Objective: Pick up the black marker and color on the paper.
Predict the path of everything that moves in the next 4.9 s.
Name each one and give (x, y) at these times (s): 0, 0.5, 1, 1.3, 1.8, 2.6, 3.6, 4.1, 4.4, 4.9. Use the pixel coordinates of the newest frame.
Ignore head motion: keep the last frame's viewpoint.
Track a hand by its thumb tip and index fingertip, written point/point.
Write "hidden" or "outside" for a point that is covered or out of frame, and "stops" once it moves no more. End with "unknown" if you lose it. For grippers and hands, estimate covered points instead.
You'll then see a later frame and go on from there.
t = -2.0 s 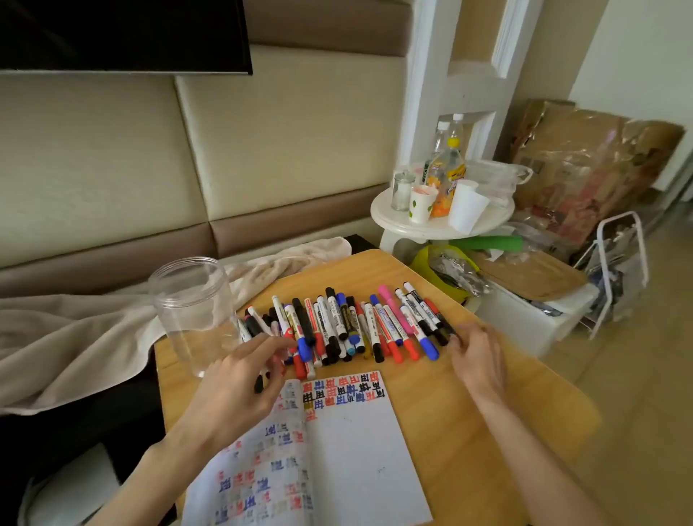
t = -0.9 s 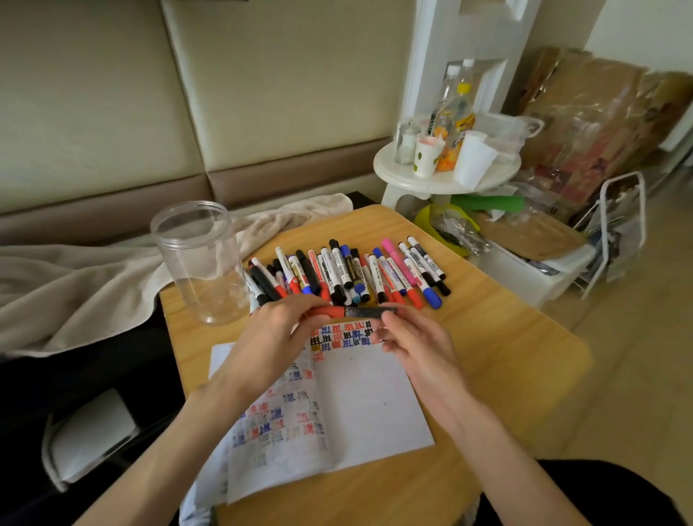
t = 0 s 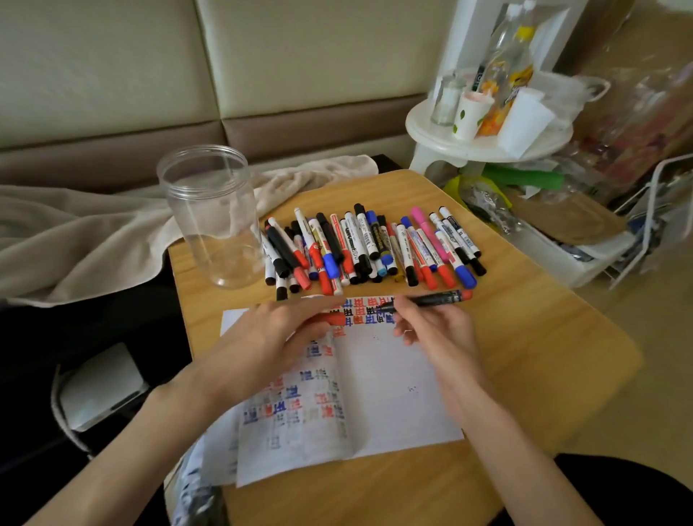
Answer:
black marker with red cap: (429, 300) (387, 297) (383, 298) (381, 299) (381, 299) (377, 302) (378, 303) (378, 303) (382, 301) (403, 293)
left hand: (328, 322)/(347, 302) (340, 357)/(350, 333) (345, 369)/(356, 341) (346, 369)/(359, 337) (346, 366)/(359, 335) (346, 368)/(361, 333) (345, 368)/(360, 334) (345, 367)/(359, 335) (345, 367)/(362, 331) (335, 336)/(346, 322)
right hand: (398, 303)/(396, 309) (367, 305)/(368, 305) (365, 307)/(366, 311) (362, 308)/(363, 318) (361, 312)/(361, 319) (359, 318)/(360, 325) (358, 317)/(356, 319) (359, 317)/(359, 324) (363, 313)/(364, 318) (380, 309)/(380, 306)

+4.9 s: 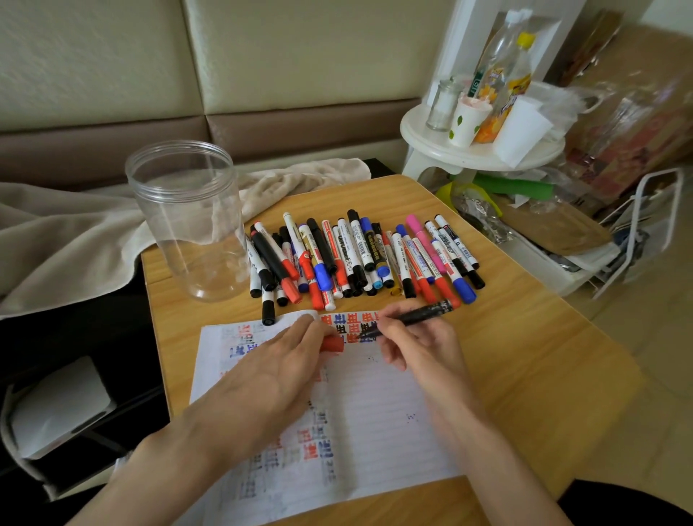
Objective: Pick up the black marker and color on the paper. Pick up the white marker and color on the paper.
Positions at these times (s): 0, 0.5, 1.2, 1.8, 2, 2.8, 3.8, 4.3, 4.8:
black marker with red cap: (412, 318) (432, 316) (413, 330) (505, 330) (525, 343) (532, 348) (513, 360) stops
white marker with white cap and black label: (457, 242) (457, 242) (457, 242) (457, 242) (457, 242) (457, 242) (457, 238) (405, 253) (378, 318)
left hand: (328, 358)/(340, 342) (365, 336)/(371, 326) (363, 326)/(380, 319) (378, 327)/(391, 292) (374, 327)/(391, 300) (365, 336)/(383, 316) (361, 326)/(381, 306) (340, 309)/(357, 263) (345, 343)/(354, 315)
right hand: (377, 327)/(378, 325) (391, 328)/(388, 316) (399, 337)/(392, 327) (474, 334)/(478, 334) (490, 343)/(494, 343) (491, 341)/(506, 327) (477, 253)/(480, 253) (457, 253)/(455, 247) (369, 316)/(369, 333)

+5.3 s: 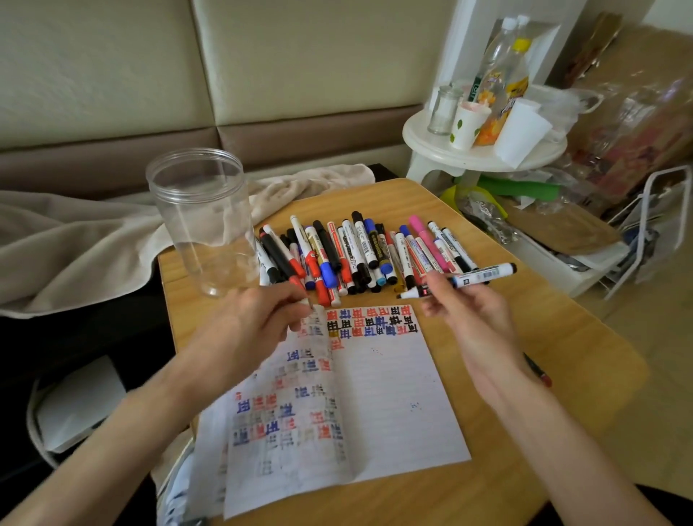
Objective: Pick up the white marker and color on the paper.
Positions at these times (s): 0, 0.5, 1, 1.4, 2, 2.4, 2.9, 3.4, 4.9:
white marker with white cap and black label: (460, 280) (406, 304) (401, 309) (400, 309) (402, 311) (402, 309) (400, 312) (401, 311) (412, 306)
left hand: (304, 306)/(306, 317) (347, 389)/(351, 371) (345, 390)/(351, 363) (345, 388)/(356, 355) (344, 391)/(354, 359) (344, 395)/(352, 367) (346, 396)/(354, 366) (347, 394)/(354, 366) (347, 339)/(343, 319)
right hand: (432, 277)/(425, 283) (364, 315)/(369, 321) (362, 321)/(363, 325) (363, 322)/(364, 326) (365, 323)/(365, 324) (365, 325)/(365, 326) (362, 325)/(360, 321) (361, 326)/(361, 327) (379, 314)/(378, 311)

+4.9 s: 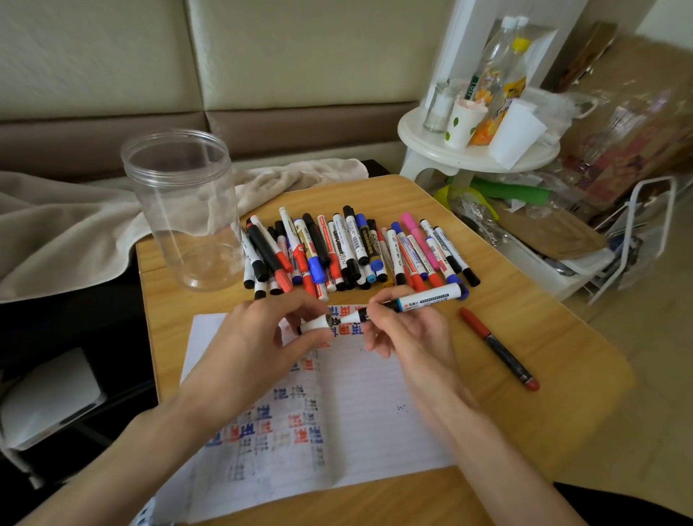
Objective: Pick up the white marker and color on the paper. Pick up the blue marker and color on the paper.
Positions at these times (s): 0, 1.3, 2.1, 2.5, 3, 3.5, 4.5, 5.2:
white marker with white cap and black label: (403, 304) (381, 322) (423, 327) (509, 322) (503, 334) (505, 354) stops
blue-capped marker with white and gold barrel: (446, 268) (446, 268) (446, 268) (446, 268) (446, 268) (446, 268) (409, 246) (386, 302)
left hand: (333, 336)/(330, 315) (348, 328)/(353, 305) (384, 339)/(396, 293) (385, 339)/(402, 300) (374, 328)/(396, 308) (373, 325)/(394, 308) (375, 310)/(379, 289) (362, 325)/(351, 333)
right hand: (368, 311)/(367, 309) (391, 330)/(385, 324) (419, 329)/(415, 326) (502, 320)/(509, 321) (480, 332)/(497, 327) (474, 319)/(495, 312) (420, 287)/(424, 275) (375, 300)/(366, 312)

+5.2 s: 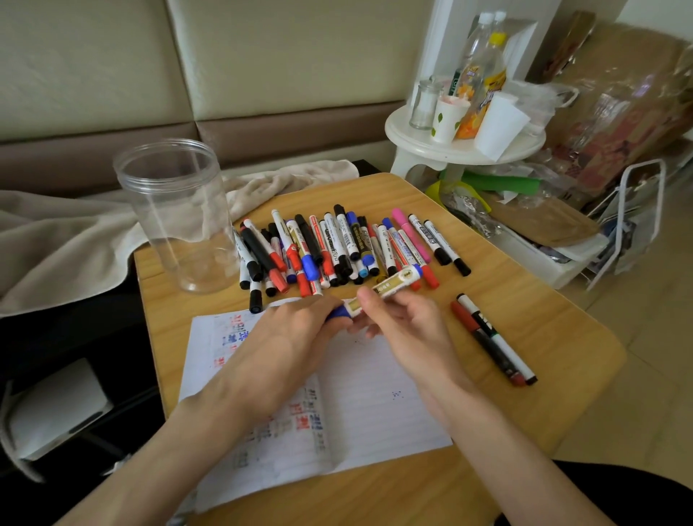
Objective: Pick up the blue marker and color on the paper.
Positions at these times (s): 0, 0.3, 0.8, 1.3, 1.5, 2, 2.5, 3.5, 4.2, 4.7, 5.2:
blue-capped marker with white and gold barrel: (376, 293) (376, 290) (372, 289) (376, 293) (379, 294) (363, 296) (380, 294) (377, 292) (381, 293) (370, 292) (452, 269)
left hand: (352, 314)/(343, 324) (339, 307)/(331, 332) (336, 303)/(336, 328) (337, 311)/(330, 327) (338, 310)/(335, 333) (342, 318)/(337, 317) (340, 312)/(333, 335) (342, 309)/(342, 330) (343, 310)/(348, 332) (345, 314)/(349, 308) (295, 287)/(292, 312)
right hand: (364, 291)/(357, 304) (364, 289)/(355, 299) (364, 289)/(351, 292) (360, 286)/(353, 301) (361, 291)/(353, 298) (360, 291)/(355, 295) (360, 295)/(355, 302) (367, 292)/(362, 288) (367, 289)/(360, 295) (361, 288)/(355, 304) (431, 265)/(420, 273)

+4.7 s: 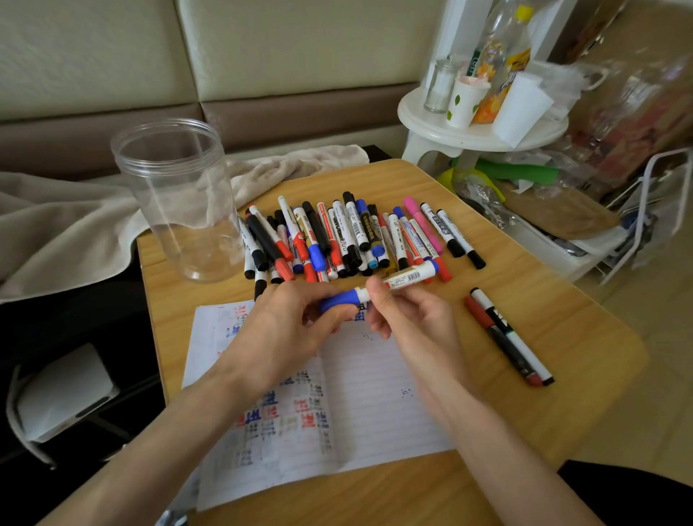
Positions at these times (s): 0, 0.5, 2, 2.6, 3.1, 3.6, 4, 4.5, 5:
blue-capped marker with white and gold barrel: (381, 285) (469, 263) (379, 294) stops
left hand: (354, 309)/(359, 302) (302, 280)/(299, 305) (313, 346)/(312, 328) (314, 345)/(313, 325) (313, 341)/(312, 325) stops
right hand: (372, 281)/(364, 297) (447, 259)/(434, 266) (349, 302)/(352, 303) (348, 306)/(351, 307) (348, 308)/(351, 310) (352, 305)/(354, 305) (348, 304)/(350, 303) (350, 306)/(351, 311) (352, 307)/(352, 309)

